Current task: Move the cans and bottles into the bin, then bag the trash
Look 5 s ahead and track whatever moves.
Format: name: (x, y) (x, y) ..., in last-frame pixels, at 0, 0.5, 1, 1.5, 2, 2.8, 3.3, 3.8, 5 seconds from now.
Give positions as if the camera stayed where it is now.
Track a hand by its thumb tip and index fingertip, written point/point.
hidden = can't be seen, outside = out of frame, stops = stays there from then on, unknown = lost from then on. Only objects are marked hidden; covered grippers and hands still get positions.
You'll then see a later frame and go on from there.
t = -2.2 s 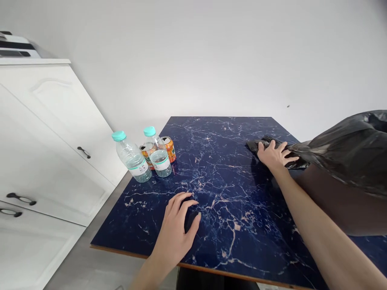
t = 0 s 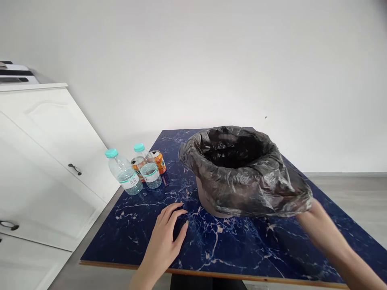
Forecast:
black bin liner bag: (242, 169) (242, 170) (237, 162) (240, 161) (241, 163) stops
small clear bottle with teal cap: (148, 168) (148, 168) (148, 168) (148, 168) (148, 168) (185, 145) (256, 102) (224, 146) hidden
left hand: (186, 223)/(188, 214) (191, 165)/(185, 145) (219, 187)/(197, 149) (208, 188)/(190, 149) (152, 148)/(144, 138) unknown
right hand: (277, 193)/(269, 186) (268, 118)/(254, 121) (253, 116)/(228, 125) (272, 95)/(245, 109) (261, 136)/(245, 135) (261, 116)/(242, 127) (254, 119)/(238, 126) (251, 116)/(248, 136) (248, 118)/(241, 139)

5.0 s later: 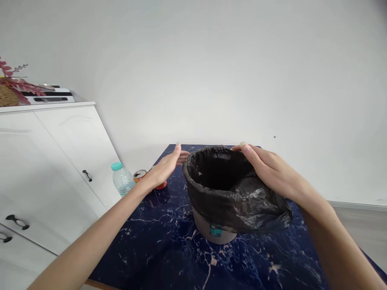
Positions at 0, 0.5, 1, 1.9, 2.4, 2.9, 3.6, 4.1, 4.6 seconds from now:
large clear bottle with teal cap: (123, 180) (129, 189) (135, 132) (232, 185) (232, 187) (236, 185) stops
orange soda can: (140, 177) (140, 177) (140, 177) (140, 177) (140, 177) (140, 177) (133, 156) (213, 177) (213, 177)
left hand: (183, 146)/(193, 156) (127, 170)/(123, 162) (120, 121)/(102, 86) (225, 155)/(232, 161) (237, 185)/(241, 184) (166, 148)/(165, 145) (137, 158)/(130, 147) (222, 162)/(209, 138) (168, 169)/(162, 159)
right hand: (241, 146)/(238, 164) (241, 147)/(236, 164) (241, 147)/(235, 162) (240, 145)/(243, 164) (240, 146)/(233, 158) (240, 147)/(237, 163) (238, 148)/(229, 157) stops

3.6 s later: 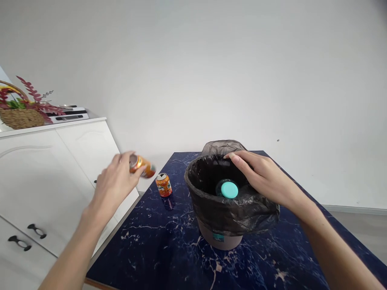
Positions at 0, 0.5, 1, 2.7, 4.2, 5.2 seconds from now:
black bin liner bag: (229, 193) (229, 193) (229, 193) (233, 193) (232, 174) (237, 165)
orange soda can: (142, 166) (210, 183) (210, 183) (210, 183) (210, 183) hidden
orange soda can: (164, 185) (165, 186) (165, 186) (226, 168) stops
left hand: (145, 167)/(139, 158) (217, 170)/(206, 148) (173, 176)/(168, 167) unknown
right hand: (231, 156)/(226, 164) (233, 155)/(229, 164) (234, 155)/(228, 163) (245, 156)/(243, 163) (290, 128)/(293, 141) (321, 128)/(320, 137)

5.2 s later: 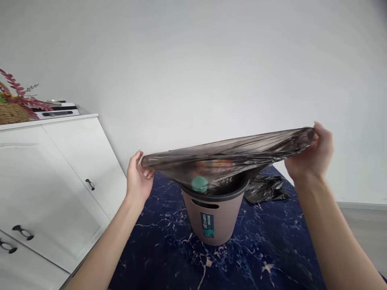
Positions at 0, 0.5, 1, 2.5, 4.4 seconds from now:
black bin liner bag: (225, 163) (226, 170) (225, 171) (220, 165) (229, 168)
left hand: (148, 153)/(145, 159) (187, 184)/(187, 176) (183, 194)/(189, 182) (146, 131)/(165, 145) (194, 156)/(200, 151)
right hand: (304, 127)/(304, 135) (255, 177)/(245, 172) (251, 145)/(231, 140) (288, 119)/(272, 135) (296, 175)/(246, 136)

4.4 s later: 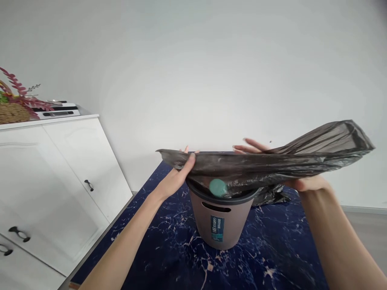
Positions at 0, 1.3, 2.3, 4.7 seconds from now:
black bin liner bag: (233, 171) (224, 180) (220, 167) (99, 235)
large clear bottle with teal cap: (218, 188) (221, 178) (213, 169) (13, 257)
left hand: (198, 158)/(203, 153) (189, 131)/(194, 150) (186, 117)/(188, 124) unknown
right hand: (302, 179)/(250, 139) (268, 136)/(281, 153) (247, 106)/(266, 125) (171, 132)/(188, 143)

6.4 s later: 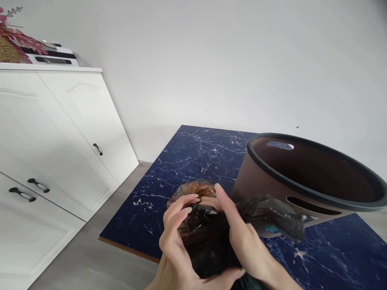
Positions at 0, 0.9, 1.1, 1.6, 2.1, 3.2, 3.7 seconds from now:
black bin liner bag: (212, 230) (222, 225) (222, 225) (224, 228) (218, 231) (199, 229) hidden
left hand: (242, 257)/(187, 210) (211, 225)/(220, 235) (209, 227)/(215, 235) (212, 210)/(223, 230) (214, 205)/(221, 207) (183, 234)/(189, 242) (152, 223)/(169, 227)
right hand: (215, 194)/(195, 205) (247, 240)/(260, 268) (266, 227)/(236, 229) (252, 214)/(245, 231) (251, 240)/(243, 262) (204, 240)/(203, 243) unknown

